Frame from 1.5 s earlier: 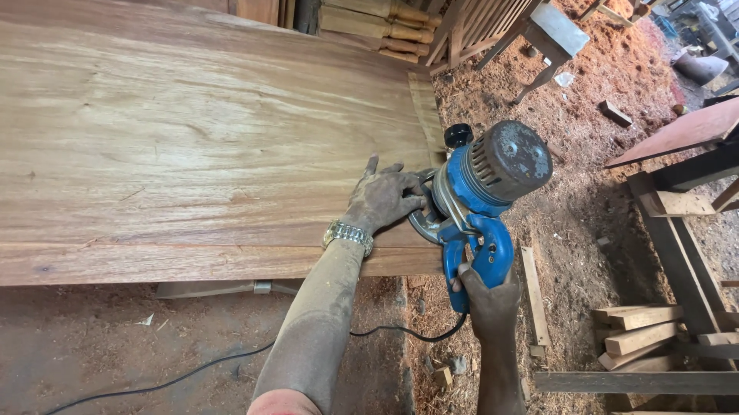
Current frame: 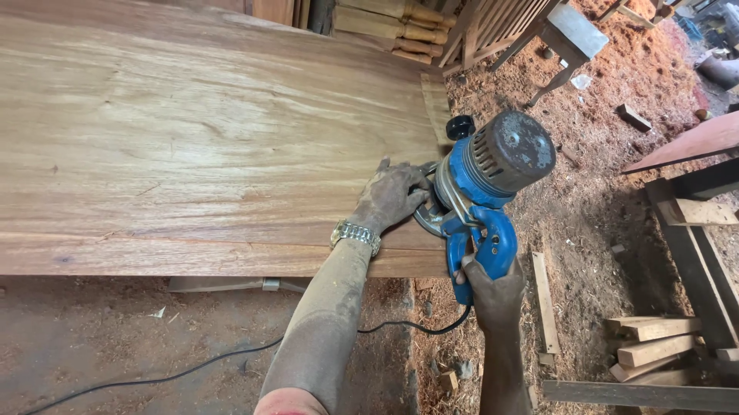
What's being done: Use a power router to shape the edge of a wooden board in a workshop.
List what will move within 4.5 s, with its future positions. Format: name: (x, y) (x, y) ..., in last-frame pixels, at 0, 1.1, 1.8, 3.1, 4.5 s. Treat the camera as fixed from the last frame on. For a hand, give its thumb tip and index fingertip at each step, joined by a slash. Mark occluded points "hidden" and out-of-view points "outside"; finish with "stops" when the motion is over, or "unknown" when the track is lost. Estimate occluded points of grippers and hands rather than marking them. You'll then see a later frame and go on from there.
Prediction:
right hand: (466, 256)/(475, 242) (469, 262)/(487, 232) (467, 259)/(486, 227) (467, 265)/(484, 230) (470, 261)/(483, 243)

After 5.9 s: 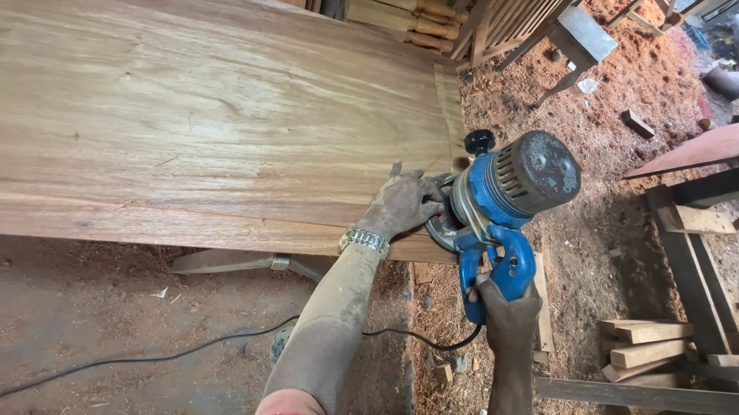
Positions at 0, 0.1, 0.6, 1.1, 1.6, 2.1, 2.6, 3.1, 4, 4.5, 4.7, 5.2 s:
left hand: (442, 210)/(437, 211) (442, 209)/(437, 207) (440, 205)/(436, 200) (438, 202)/(437, 193) (442, 210)/(437, 204) (443, 214)/(439, 209) (442, 209)/(437, 206) (438, 205)/(436, 200) (444, 212)/(438, 207) stops
right hand: (481, 276)/(497, 243) (481, 275)/(496, 247) (481, 271)/(499, 231) (480, 266)/(492, 240) (478, 278)/(495, 249) (481, 278)/(496, 250) (479, 275)/(497, 234) (481, 271)/(498, 234) (485, 277)/(494, 266) (485, 281)/(490, 279) (483, 280)/(490, 274) (483, 276)/(498, 248)

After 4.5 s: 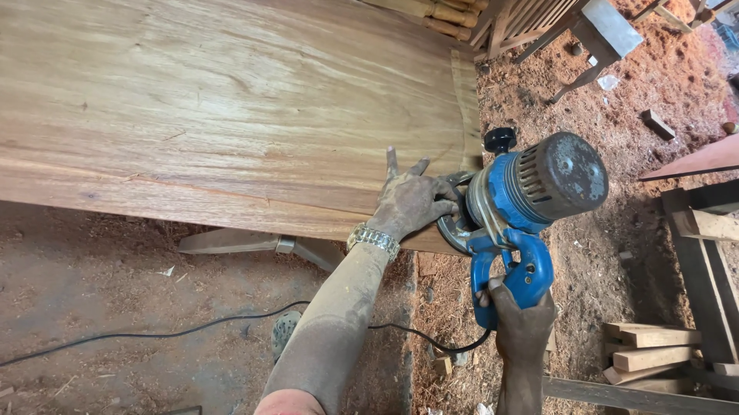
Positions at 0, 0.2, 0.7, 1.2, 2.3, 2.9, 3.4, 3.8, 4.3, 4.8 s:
right hand: (496, 281)/(501, 279) (494, 280)/(502, 274) (494, 276)/(512, 249) (494, 282)/(513, 253) (494, 278)/(500, 279) (493, 280)/(511, 257) (493, 282)/(509, 262) (492, 279)/(507, 261) (492, 283)/(501, 274) (491, 278)/(514, 260)

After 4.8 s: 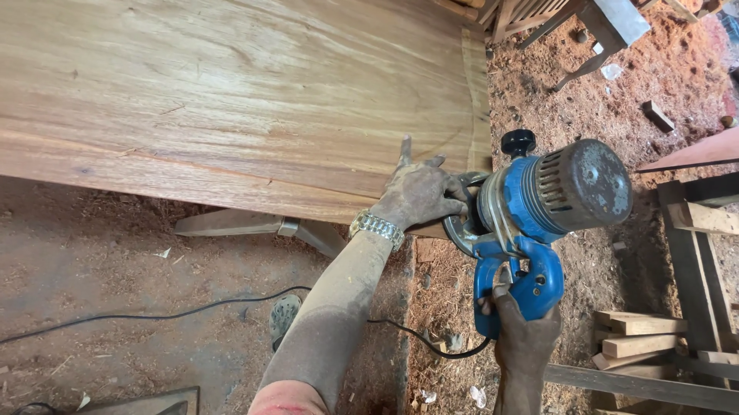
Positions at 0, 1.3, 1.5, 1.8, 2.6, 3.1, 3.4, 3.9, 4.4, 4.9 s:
blue corded power router: (531, 203) (530, 200) (530, 199) (529, 195) (527, 200) (666, 309) (643, 317) (555, 268) (529, 250) (523, 253)
left hand: (466, 213)/(460, 203) (464, 209)/(461, 202) (461, 207)/(460, 200) (462, 205)/(461, 198) (466, 202)/(467, 183) (444, 178)/(458, 166) (439, 182)/(453, 177) (444, 185)/(460, 177) (475, 237)/(480, 200) (460, 238)/(462, 227)
right hand: (500, 280)/(524, 262) (499, 280)/(513, 277) (502, 280)/(519, 269) (499, 277)/(522, 255) (506, 282)/(527, 262) outside/(634, 392) (608, 386)/(613, 365) (518, 341)/(534, 339) (474, 323)/(491, 318) (477, 325)/(499, 315)

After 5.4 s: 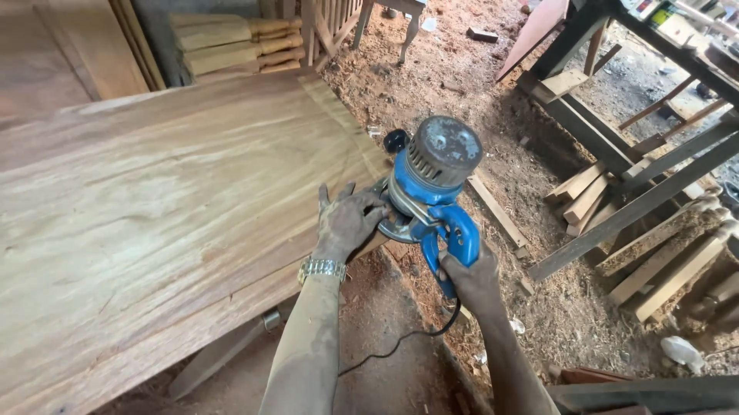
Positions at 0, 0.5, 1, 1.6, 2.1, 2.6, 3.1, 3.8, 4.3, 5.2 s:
blue corded power router: (430, 184) (428, 179) (427, 180) (423, 180) (425, 181) (424, 180) (427, 179) (425, 176) (423, 165) (417, 161)
left hand: (386, 212)/(383, 208) (384, 208)/(379, 203) (384, 208)/(378, 203) (382, 207)/(379, 204) (384, 207)/(381, 206) (382, 205)/(380, 201) (384, 206)/(382, 205) (380, 203)/(378, 201) (378, 195)/(378, 197) (376, 191)/(377, 196)
right hand: (442, 253)/(452, 220) (440, 253)/(453, 232) (438, 253)/(450, 231) (434, 252)/(448, 231) (436, 253)/(446, 235) (436, 251)/(450, 226) (438, 253)/(451, 241) (438, 248)/(447, 241) (436, 236)/(454, 224) (434, 231)/(448, 221)

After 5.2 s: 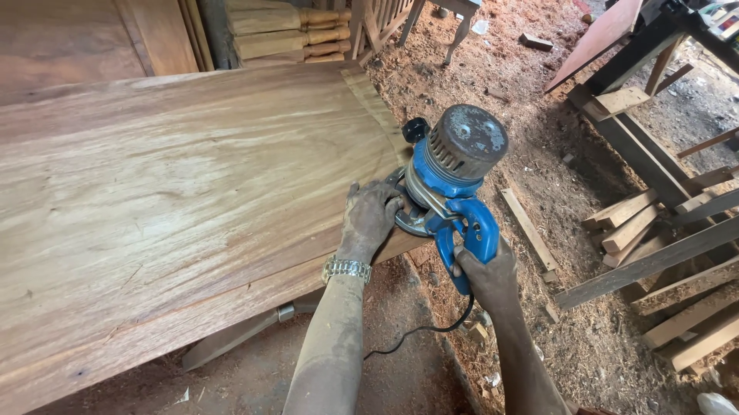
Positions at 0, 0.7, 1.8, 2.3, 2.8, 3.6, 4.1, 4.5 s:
blue corded power router: (449, 175) (447, 171) (504, 188) (442, 179) (440, 164) (435, 163) stops
left hand: (403, 200)/(403, 206) (403, 198)/(398, 196) (389, 198)/(384, 184) (400, 207)/(386, 184) (397, 196)/(393, 191) (389, 197)/(386, 192) stops
right hand: (458, 249)/(473, 240) (459, 244)/(468, 236) (513, 257)/(521, 242) (453, 250)/(466, 239) (457, 234)/(465, 224) (451, 229)/(456, 205) (451, 227)/(458, 219) (451, 226)/(459, 219)

